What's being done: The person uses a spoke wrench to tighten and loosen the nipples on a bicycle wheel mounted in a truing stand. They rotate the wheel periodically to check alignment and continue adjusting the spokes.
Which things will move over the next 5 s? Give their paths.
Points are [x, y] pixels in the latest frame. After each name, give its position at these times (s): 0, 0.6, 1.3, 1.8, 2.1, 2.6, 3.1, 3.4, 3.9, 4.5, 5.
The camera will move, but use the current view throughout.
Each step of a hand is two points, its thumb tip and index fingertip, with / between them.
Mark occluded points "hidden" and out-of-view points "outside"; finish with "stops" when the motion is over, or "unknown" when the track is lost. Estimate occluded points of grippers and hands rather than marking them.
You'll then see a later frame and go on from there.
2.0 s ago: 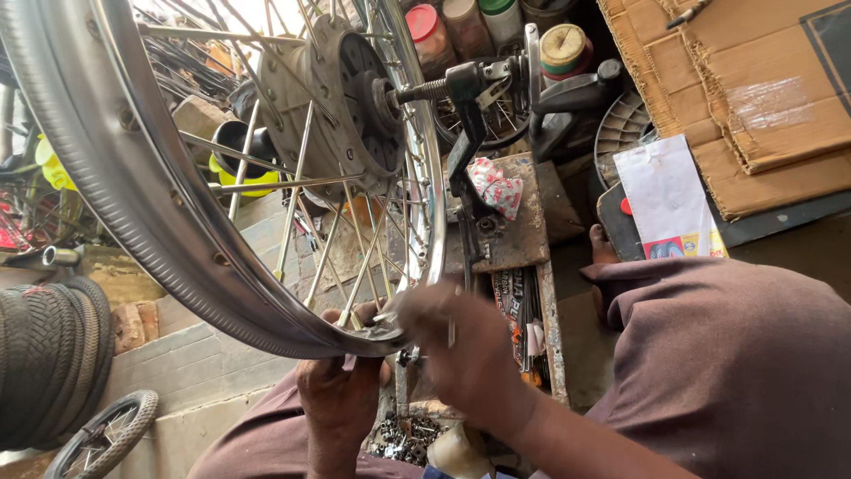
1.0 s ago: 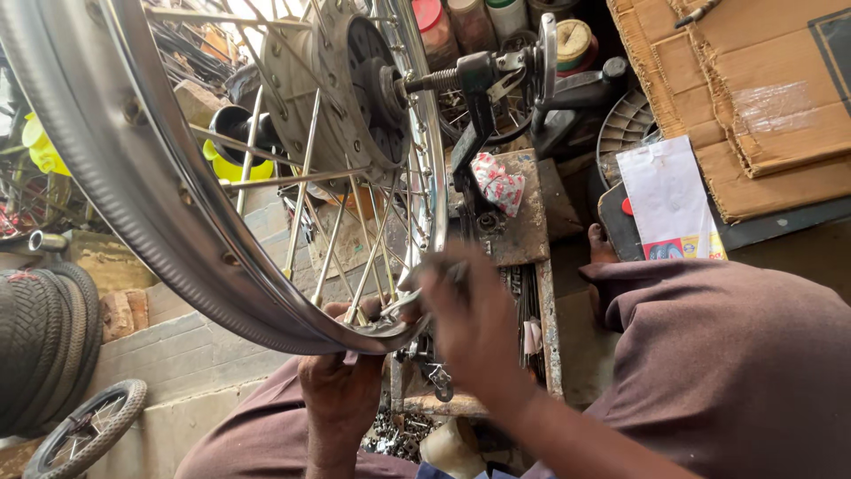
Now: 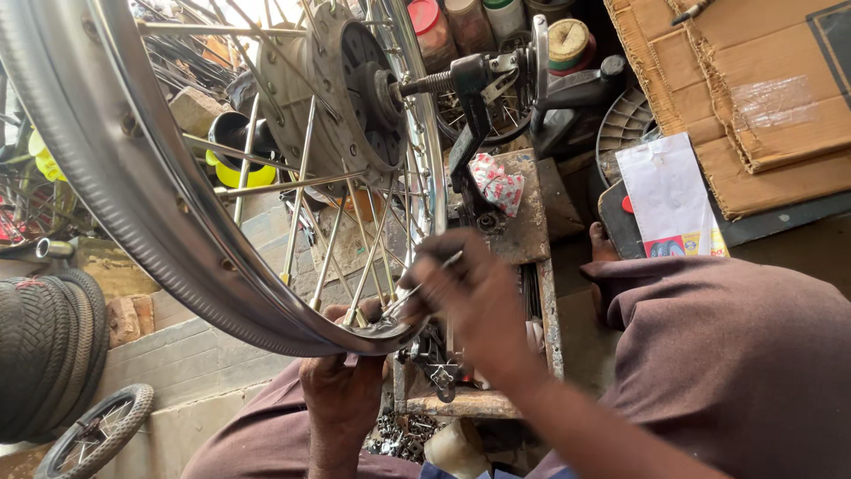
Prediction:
chrome spoked wheel: [303, 113] [307, 114] [310, 125] [316, 125] [323, 121] [330, 119] [325, 123] [317, 125] [312, 130] stops
small metal spoke wrench: [418, 287] [425, 282] [439, 260] [439, 258] [435, 264] [432, 273] [441, 265] [423, 285] [403, 289] [427, 274] [435, 268]
left hand: [380, 341]/[360, 310] [379, 328]/[383, 305] [400, 326]/[389, 293] [414, 325]/[394, 299] [401, 315]/[401, 310] [399, 315]/[405, 311] [402, 316]/[403, 302] [400, 320]/[396, 299] [399, 316]/[397, 296] [409, 312]/[404, 308] [415, 314]/[403, 310]
right hand: [419, 263]/[418, 261] [437, 245]/[428, 249] [462, 236]/[448, 235] [457, 239]/[450, 231] [443, 237]/[435, 234] [425, 259]/[420, 254] [451, 240]/[440, 240] [424, 283]/[419, 275] [414, 289]/[405, 275] [413, 271]/[411, 269] [426, 260]/[426, 257]

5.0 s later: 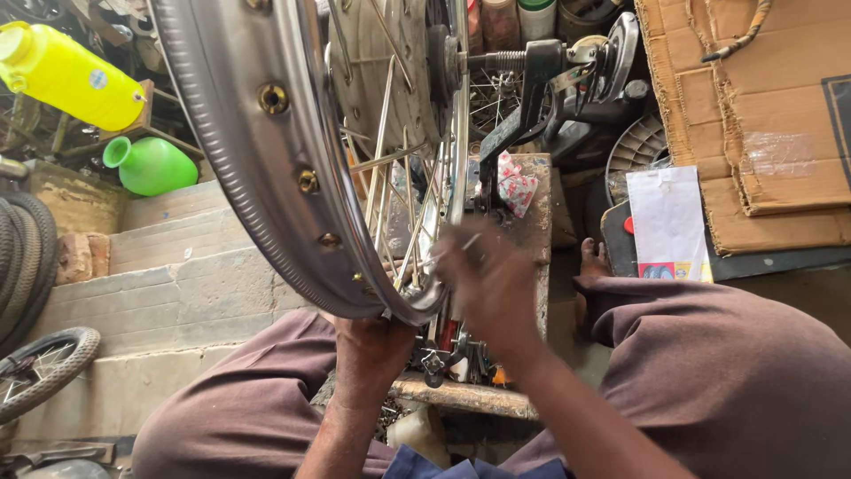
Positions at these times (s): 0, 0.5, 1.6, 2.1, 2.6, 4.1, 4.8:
chrome spoked wheel: [346, 88] [345, 89] [346, 88] [345, 88] [348, 89] [368, 84] [480, 62]
small metal spoke wrench: [452, 253] [455, 254] [453, 250] [450, 249] [464, 254] [467, 243] [515, 239]
left hand: [418, 296]/[407, 290] [419, 298]/[401, 275] [419, 298]/[404, 279] [422, 297]/[406, 275] [400, 299]/[403, 280] [406, 286]/[408, 285] [432, 284]/[429, 258]
right hand: [445, 243]/[444, 240] [444, 247]/[441, 245] [457, 232]/[451, 229] [452, 235]/[446, 230] [487, 230]/[473, 231] [498, 215]/[484, 213] [482, 235]/[485, 225]

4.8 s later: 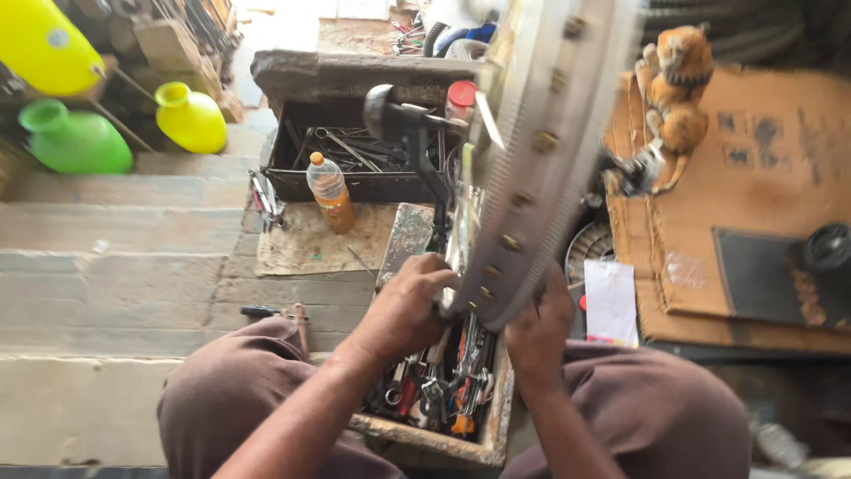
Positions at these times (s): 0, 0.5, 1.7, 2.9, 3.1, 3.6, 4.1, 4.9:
chrome spoked wheel: [545, 146] [528, 125] [473, 163] [434, 143] [445, 145] [471, 148] [482, 151] [469, 148]
small metal spoke wrench: [525, 288] [541, 292] [525, 297] [481, 296] [513, 300] [519, 296] [524, 297] [527, 295]
left hand: [459, 311]/[462, 287] [459, 312]/[468, 286] [433, 347]/[438, 326] [413, 335]/[422, 333] [427, 339]/[432, 338] [439, 330]/[447, 323] [440, 329]/[447, 322] [438, 323]/[443, 319]
right hand: [515, 276]/[516, 268] [573, 282]/[545, 282] [513, 292]/[510, 288] [501, 274]/[490, 271] [498, 299]/[499, 295] [513, 293]/[513, 284] [511, 296]/[513, 288] [502, 288]/[495, 283]

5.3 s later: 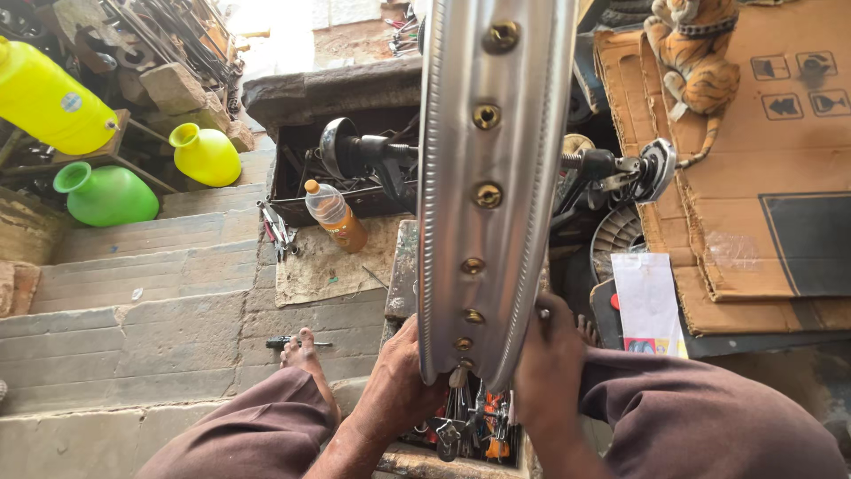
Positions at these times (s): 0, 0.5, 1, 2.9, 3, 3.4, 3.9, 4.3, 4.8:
chrome spoked wheel: [489, 166] [503, 161] [419, 152] [474, 221] [481, 223] [491, 188] [530, 167] [536, 163] [522, 163]
small metal spoke wrench: [543, 314] [544, 310] [490, 322] hidden hidden hidden hidden hidden hidden
left hand: [454, 361]/[462, 339] [462, 358]/[466, 338] [435, 365]/[444, 347] [468, 356]/[472, 314] [467, 355]/[471, 316] [460, 357]/[468, 318] [459, 359]/[467, 315] [462, 365]/[465, 316] [455, 360]/[467, 314]

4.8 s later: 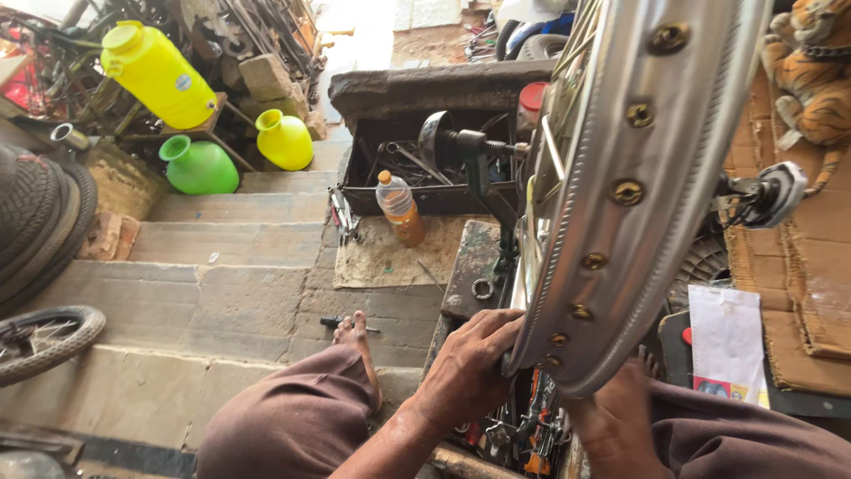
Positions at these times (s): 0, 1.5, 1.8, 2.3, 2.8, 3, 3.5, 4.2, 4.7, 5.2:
chrome spoked wheel: [618, 173] [483, 147] [480, 147] [495, 137] [492, 125] [534, 131] [594, 170] [544, 137] [464, 143] [470, 141]
small metal spoke wrench: hidden [553, 336] [562, 349] [598, 326] [647, 327] [702, 337] [692, 366] [622, 347] [556, 340] [544, 332]
left hand: [518, 362]/[538, 318] [516, 371]/[509, 314] [516, 378]/[504, 317] [490, 352]/[483, 306] [462, 330]/[469, 309] [483, 359]/[484, 331] [505, 307]/[491, 296] [487, 341]/[476, 303] [479, 386]/[474, 340] [472, 387]/[478, 378]
right hand: [600, 330]/[586, 318] [589, 315]/[574, 311] [571, 342]/[559, 337] [640, 312]/[621, 304] [690, 310]/[666, 299] [767, 321]/[738, 307] [758, 336]/[730, 322] [631, 338]/[629, 296] [578, 330]/[562, 307] [572, 308]/[551, 299]

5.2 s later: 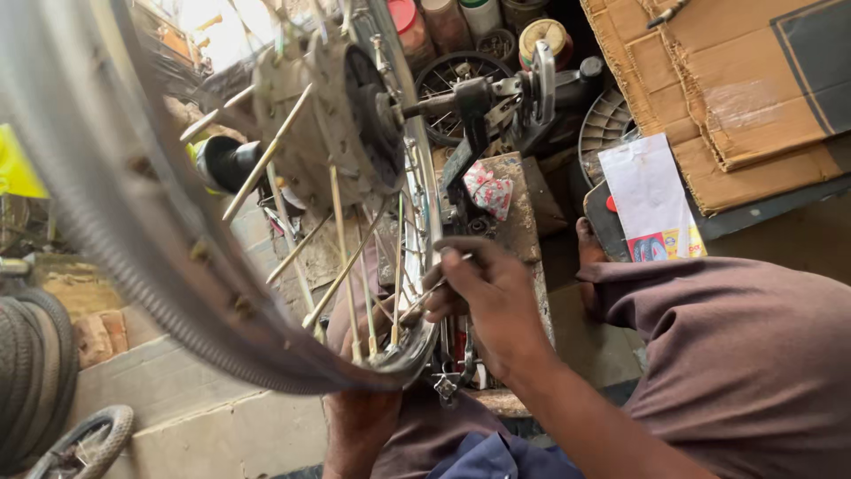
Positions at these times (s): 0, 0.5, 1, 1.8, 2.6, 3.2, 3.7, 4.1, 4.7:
chrome spoked wheel: [293, 133] [299, 134] [301, 144] [297, 147] [298, 149] [297, 149] [301, 148] [307, 153] [323, 164]
small metal spoke wrench: [428, 294] [427, 307] [434, 299] [422, 317] [417, 343] [414, 315] [417, 322] [423, 348] [426, 350]
left hand: [407, 358]/[407, 349] [392, 366]/[381, 335] [411, 371]/[375, 328] [403, 375]/[372, 337] [398, 374]/[377, 355] [393, 369]/[382, 344] [385, 369]/[383, 342] [396, 364]/[389, 344] [400, 363]/[401, 356]
right hand: [443, 262]/[428, 257] [446, 277]/[430, 272] [447, 269]/[436, 266] [444, 308]/[425, 301] [430, 335]/[423, 315] [435, 276]/[418, 282] [442, 285]/[419, 288] [450, 325]/[439, 324] [444, 306]/[434, 312]

